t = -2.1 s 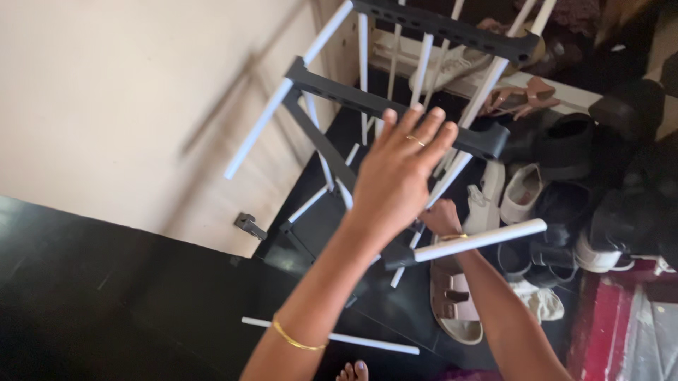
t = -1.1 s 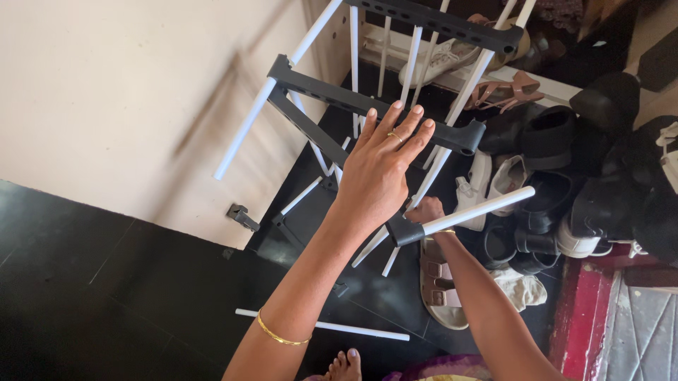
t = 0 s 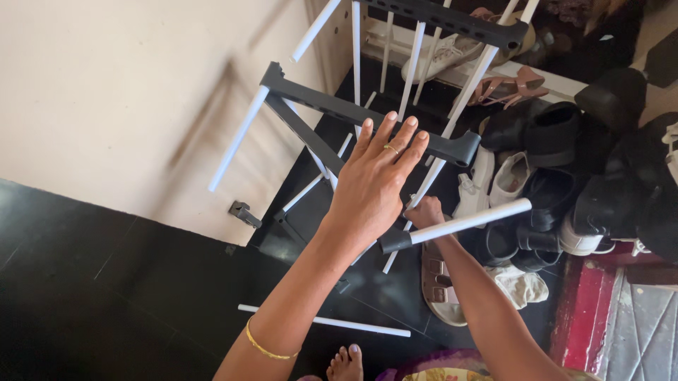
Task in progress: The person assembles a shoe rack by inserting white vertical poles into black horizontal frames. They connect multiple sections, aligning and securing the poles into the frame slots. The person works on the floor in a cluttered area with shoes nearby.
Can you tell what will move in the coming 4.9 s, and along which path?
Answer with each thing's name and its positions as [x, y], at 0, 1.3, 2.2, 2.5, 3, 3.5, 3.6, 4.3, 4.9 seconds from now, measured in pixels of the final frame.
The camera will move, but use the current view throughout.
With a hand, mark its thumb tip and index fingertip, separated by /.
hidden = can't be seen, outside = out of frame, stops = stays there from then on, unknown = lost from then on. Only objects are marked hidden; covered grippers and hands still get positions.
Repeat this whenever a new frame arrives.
black and white shoe rack: [371, 116] [385, 102] [374, 110] [374, 110] [384, 101] stops
short white pole: hidden [459, 222] [487, 189] [473, 193] [477, 184] [474, 182] [476, 179] [482, 173] [483, 168]
black end frame with white poles: [331, 164] [331, 164] [301, 195] [279, 223] [289, 275] [286, 260] [289, 257] [290, 246] [292, 233]
left hand: [395, 171]/[423, 131] [405, 164]/[438, 120] [412, 236]/[380, 216] [424, 242]/[392, 236] [433, 259]/[413, 254] [420, 245]/[403, 243] [418, 244]/[403, 242] [420, 244]/[400, 237] [416, 237]/[402, 228]
right hand: [407, 212]/[408, 206] [446, 203]/[445, 202] [524, 139]/[492, 143] [499, 138]/[483, 140] [478, 141]/[475, 123] [477, 128]/[471, 104] [477, 128]/[474, 100] [482, 123]/[476, 100] [473, 119]/[467, 105]

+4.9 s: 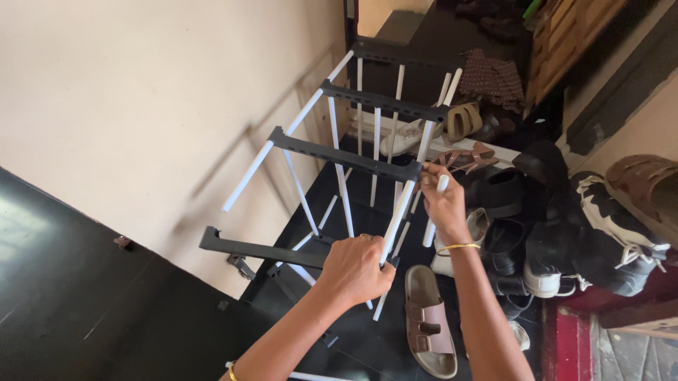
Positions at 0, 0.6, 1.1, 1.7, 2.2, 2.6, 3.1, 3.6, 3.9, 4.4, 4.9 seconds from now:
black and white shoe rack: [355, 161] [312, 163] [324, 167] [331, 164] [345, 155] stops
short white pole: [435, 211] [382, 174] [271, 175] [284, 167] [288, 156] [376, 132] [334, 115] [334, 115] [330, 108] [332, 108] [332, 99]
black end frame with white poles: [291, 256] [276, 263] [269, 271] [295, 254] [302, 241] [309, 246] [295, 242] stops
left hand: [387, 262]/[376, 256] [388, 259]/[372, 249] [216, 245]/[179, 249] [245, 217]/[235, 209] [255, 204]/[246, 199] [251, 206]/[234, 202] [270, 142]/[268, 141] [271, 142]/[276, 141] [284, 138]/[290, 138] [274, 138]/[278, 138] [275, 140]/[281, 139]
right hand: [424, 176]/[419, 166] [333, 174]/[325, 156] [230, 203]/[215, 198] [244, 194]/[232, 193] [256, 190]/[250, 189] [327, 140]/[307, 120] [297, 125]/[280, 115] [292, 127]/[288, 124] stops

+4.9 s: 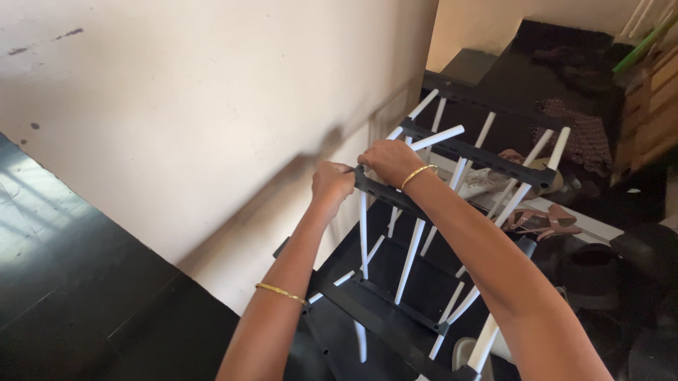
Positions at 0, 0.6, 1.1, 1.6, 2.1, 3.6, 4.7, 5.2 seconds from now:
black and white shoe rack: [426, 214] [441, 216] [448, 211] [448, 219] [452, 220] [434, 215] stops
short white pole: [418, 145] [594, 116] [591, 249] [587, 239] [553, 243] [540, 225] [525, 211] [532, 209]
left hand: [351, 178]/[356, 177] [374, 178]/[364, 163] [525, 196]/[502, 210] [552, 227]/[546, 232] [552, 216]/[543, 219] [495, 270]/[493, 241] [502, 266]/[496, 257] [504, 261]/[496, 249]
right hand: [374, 164]/[367, 166] [562, 118]/[537, 112] [538, 266]/[551, 264] [517, 290]/[534, 272] [552, 225]/[529, 227] [537, 207]/[521, 208] [523, 195]/[514, 195] [531, 193]/[521, 194]

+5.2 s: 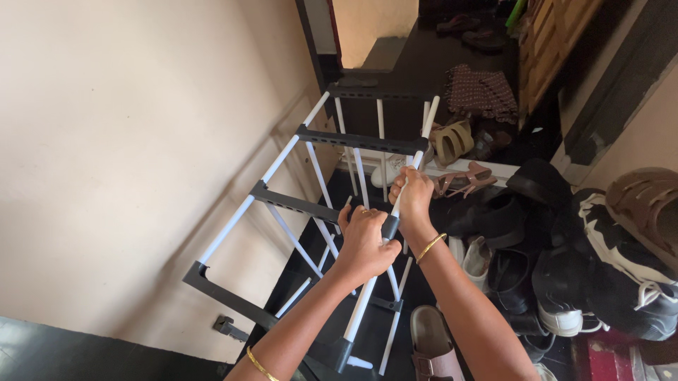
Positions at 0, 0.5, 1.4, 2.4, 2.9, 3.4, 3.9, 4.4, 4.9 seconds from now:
black and white shoe rack: [328, 215] [331, 213] [332, 211] [331, 207] [334, 212] [314, 224] stops
short white pole: [407, 184] [407, 184] [409, 181] [403, 182] [403, 182] [376, 205] [375, 204] [376, 199] [388, 195]
left hand: [391, 241]/[383, 232] [390, 239]/[384, 229] [391, 235]/[386, 230] [405, 221]/[389, 212] [375, 276]/[361, 225] [307, 292]/[322, 246] [329, 282]/[324, 243] [338, 273]/[325, 239] [351, 289]/[348, 256]
right hand: [411, 167]/[403, 171] [408, 170]/[402, 170] [407, 166]/[404, 171] [427, 185]/[408, 191] [417, 178]/[411, 150] [393, 191]/[383, 182] [362, 231]/[361, 219] [353, 221]/[362, 229] [413, 206]/[413, 204]

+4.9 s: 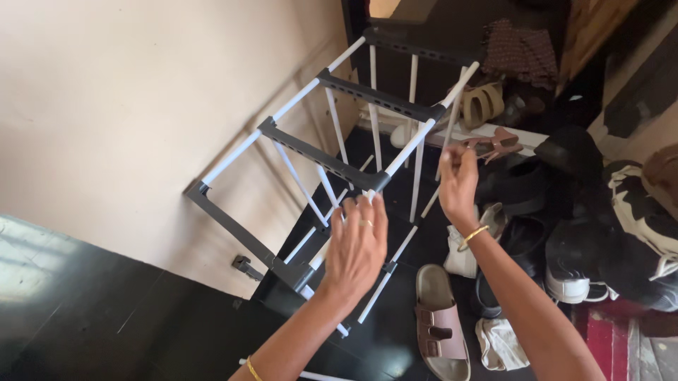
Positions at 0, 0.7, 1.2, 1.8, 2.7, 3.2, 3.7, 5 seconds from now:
black and white shoe rack: [334, 169] [344, 175] [343, 178] [343, 171] [367, 158] [373, 162] [373, 161] [384, 169]
left hand: [375, 230]/[375, 197] [395, 306]/[379, 295] [378, 309]/[370, 300] [370, 303]/[370, 303] [365, 283]/[363, 281] [369, 286]/[366, 282] [355, 263]/[373, 266] [391, 245]/[391, 245]
right hand: [442, 158]/[442, 156] [410, 271]/[408, 268] [398, 277]/[401, 270] [396, 265]/[398, 263] [396, 241]/[393, 244] [383, 235]/[382, 234] [387, 226]/[384, 227] [405, 225]/[402, 225]

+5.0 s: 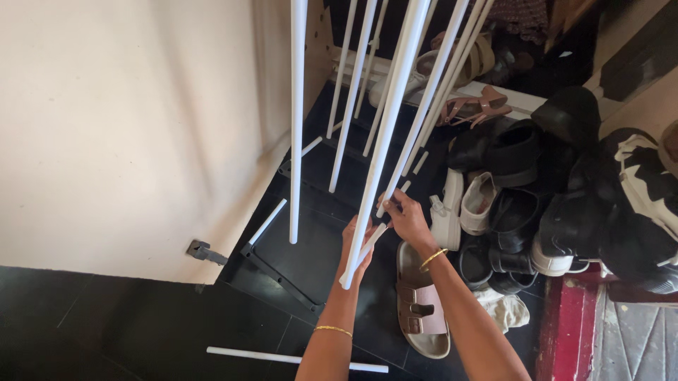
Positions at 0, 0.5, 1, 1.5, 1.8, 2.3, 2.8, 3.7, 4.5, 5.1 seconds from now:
black and white shoe rack: [360, 132] [363, 128] [366, 121] [368, 124] [369, 120] [368, 119] [365, 122] [368, 118] [367, 107] [368, 103]
left hand: [368, 221]/[368, 221] [368, 220]/[370, 222] [371, 219]/[372, 221] [372, 216]/[372, 221] [371, 214]/[371, 221] [377, 208]/[374, 215] [390, 213]/[389, 212] [378, 208]/[370, 212] [368, 189]/[377, 198] [372, 192]/[379, 202]
right hand: [385, 202]/[382, 201] [383, 204]/[380, 200] [385, 201]/[383, 191] [387, 201]/[387, 190] [388, 201]/[388, 194] [408, 155]/[387, 159] [397, 201]/[386, 210] [395, 201]/[388, 205] [406, 184]/[403, 181] [421, 159]/[402, 161]

